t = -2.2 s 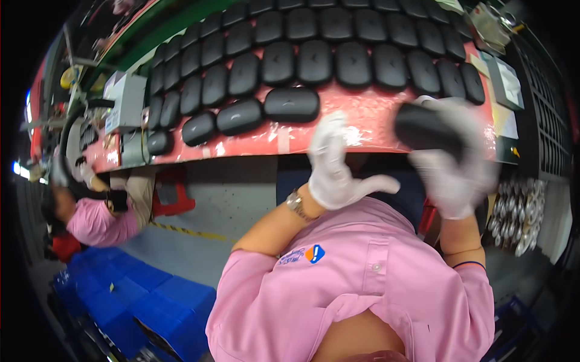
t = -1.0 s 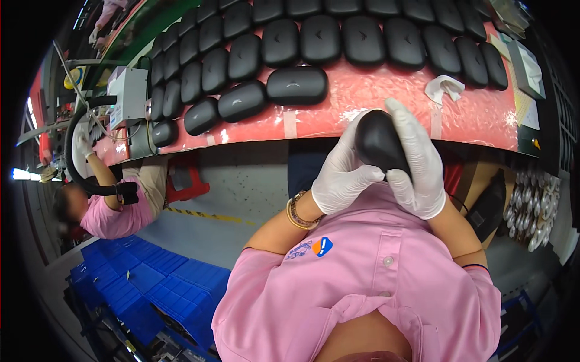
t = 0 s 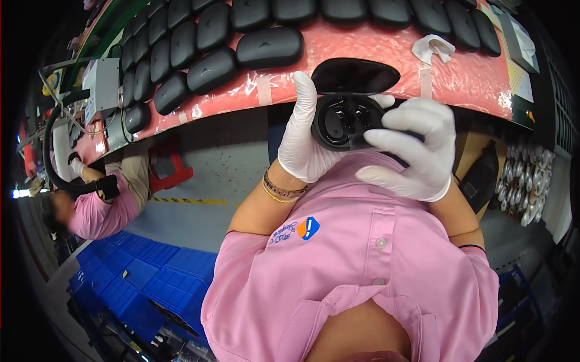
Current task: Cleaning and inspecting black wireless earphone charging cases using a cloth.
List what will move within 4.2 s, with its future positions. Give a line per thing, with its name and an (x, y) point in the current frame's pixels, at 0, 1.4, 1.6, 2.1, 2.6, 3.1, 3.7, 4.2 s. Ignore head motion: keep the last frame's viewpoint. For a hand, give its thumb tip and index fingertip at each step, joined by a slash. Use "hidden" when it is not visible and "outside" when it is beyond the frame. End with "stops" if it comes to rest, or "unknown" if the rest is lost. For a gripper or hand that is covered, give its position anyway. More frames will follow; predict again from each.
black earphone charging case: (349, 116) (151, 155) (154, 162) (153, 168) (318, 107) (337, 70) (329, 70) (331, 68)
white cleaning cloth: (433, 49) (433, 49) (433, 49) (433, 49) (415, 62) (402, 65) (396, 67) (383, 63)
left hand: (286, 73)/(380, 88) (140, 162)/(148, 153) (142, 165)/(153, 156) (139, 175)/(150, 158) (252, 83)/(309, 68) (264, 41)/(351, 34) (249, 46)/(348, 32) (249, 44)/(348, 31)
right hand: (370, 154)/(381, 130) (385, 66)/(382, 70) (383, 66)/(380, 69) (396, 60)/(387, 44) (433, 82)/(431, 64) (418, 69)/(426, 51) (410, 54)/(419, 50) (389, 82)/(394, 58)

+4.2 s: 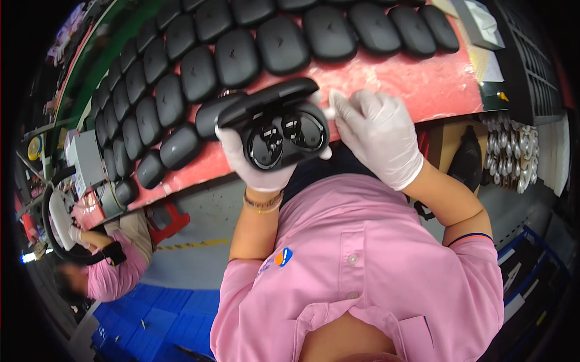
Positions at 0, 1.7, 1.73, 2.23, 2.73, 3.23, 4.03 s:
black earphone charging case: (283, 131) (309, 124) (310, 125) (316, 129) (313, 127) (333, 149) (346, 156)
white cleaning cloth: (333, 105) (345, 124) (344, 128) (337, 133) (329, 135) (358, 132) (392, 58)
left hand: (203, 130)/(293, 84) (243, 115)/(305, 89) (242, 117)/(306, 90) (261, 122)/(313, 95) (239, 120)/(316, 104) (285, 119)/(345, 118) (279, 117)/(352, 118)
right hand: (344, 121)/(343, 96) (368, 140)/(339, 120) (367, 142)/(338, 123) (366, 148)/(329, 132) (353, 151)/(329, 133) (382, 140)/(356, 131) (408, 86)/(394, 58)

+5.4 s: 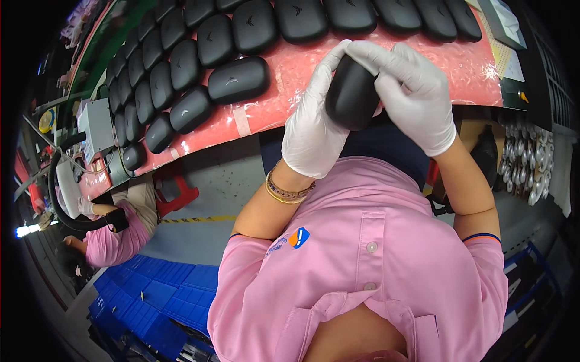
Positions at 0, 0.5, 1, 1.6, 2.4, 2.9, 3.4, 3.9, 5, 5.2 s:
black earphone charging case: (353, 92) (363, 88) (335, 87) (413, 98) hidden hidden hidden hidden hidden hidden
black earphone charging case: (463, 20) (463, 20) (463, 20) (463, 20) (463, 20) (463, 20) (463, 20) (484, 44) (365, 107) (370, 118)
white cleaning cloth: (361, 56) (378, 71) (408, 61) (412, 58) stops
left hand: (320, 64)/(346, 44) (338, 64)/(364, 61) (324, 80)/(377, 82) (357, 73)/(416, 102) (436, 96)/(438, 52) (425, 110)/(429, 64) (452, 113)/(459, 62) (419, 138)/(428, 97) (367, 147)/(336, 76) (363, 155)/(347, 86)
right hand: (389, 81)/(354, 50) (403, 95)/(377, 64) (422, 89)/(413, 56) (415, 125)/(437, 77) unknown

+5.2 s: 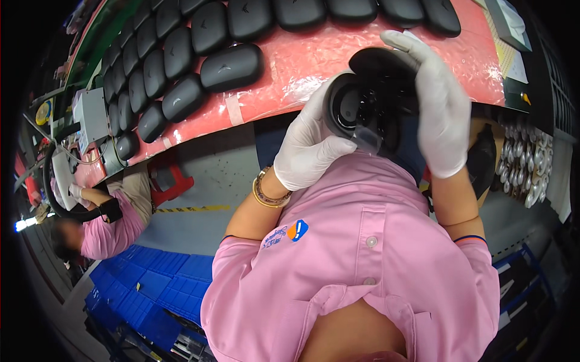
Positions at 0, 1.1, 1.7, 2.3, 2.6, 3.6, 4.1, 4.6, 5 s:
black earphone charging case: (364, 109) (206, 164) (142, 190) (148, 183) (185, 188) (312, 77) (325, 72) (332, 69) (328, 76)
white cleaning cloth: (413, 38) (413, 38) (413, 38) (412, 48) (412, 52) hidden hidden hidden (311, 57)
left hand: (356, 146)/(343, 75) (197, 166)/(199, 147) (147, 182)/(135, 199) (138, 183)/(146, 172) (158, 203)/(183, 166) (247, 73)/(304, 42) (253, 46)/(323, 32) (266, 38)/(337, 30) (269, 50)/(331, 41)
right hand: (411, 76)/(384, 50) (345, 86)/(333, 75) (404, 46)/(399, 27) (406, 54)/(401, 33) (426, 66)/(427, 48) unknown

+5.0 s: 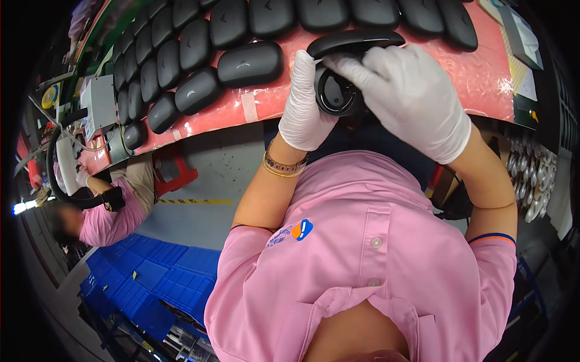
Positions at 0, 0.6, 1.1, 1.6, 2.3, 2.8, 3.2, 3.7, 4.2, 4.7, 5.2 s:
black earphone charging case: (346, 83) (354, 78) (355, 80) (345, 85) (346, 78) (365, 108) (369, 127) (376, 115) (369, 83) (380, 93) (370, 78)
white cleaning cloth: (332, 63) (334, 84) (341, 104) (379, 91) (348, 104) (388, 92) (395, 91) (446, 80) (356, 119) (391, 50) (365, 111)
left hand: (290, 52)/(352, 48) (296, 52)/(360, 54) (280, 57)/(353, 53) (278, 55)/(359, 48) (266, 59)/(351, 55) (317, 68)/(378, 76) (337, 81)/(387, 100) (315, 65)/(391, 81) (335, 59)/(361, 43) (370, 68)/(384, 58) (333, 56)/(378, 64)
right hand: (376, 88)/(339, 65) (375, 114)/(337, 86) (380, 125)/(339, 98) (403, 114)/(377, 85) (379, 128)/(353, 99) (418, 107)/(392, 90) (424, 113)/(396, 92) (452, 103)/(445, 72) (381, 135)/(353, 114) (412, 71)/(390, 36) (385, 128)/(359, 109)

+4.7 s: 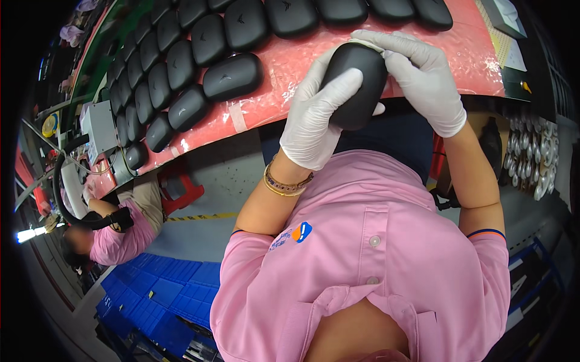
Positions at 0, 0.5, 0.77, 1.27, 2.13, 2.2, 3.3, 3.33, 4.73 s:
black earphone charging case: (357, 85) (348, 72) (336, 82) (345, 91) (484, 41) (487, 44) (476, 32) stops
black earphone charging case: hidden hidden hidden hidden (129, 32) (133, 32) (348, 149) (345, 149) (339, 120)
white cleaning cloth: (364, 42) (346, 105) (336, 132) (389, 44) stops
left hand: (340, 61)/(357, 50) (306, 56)/(354, 58) (298, 59)/(370, 61) (337, 84)/(365, 65) (121, 23)/(114, 41) (133, 15)/(125, 33) (324, 172)/(330, 111) (331, 166)/(325, 113) (270, 88)/(355, 89)
right hand: (386, 58)/(358, 27) (369, 119)/(337, 104) (357, 138)/(327, 126) (403, 67)/(393, 30) (500, 52)/(500, 44) (503, 56)/(504, 48) (371, 176)/(401, 128) (361, 182)/(388, 139) (354, 152)/(354, 148)

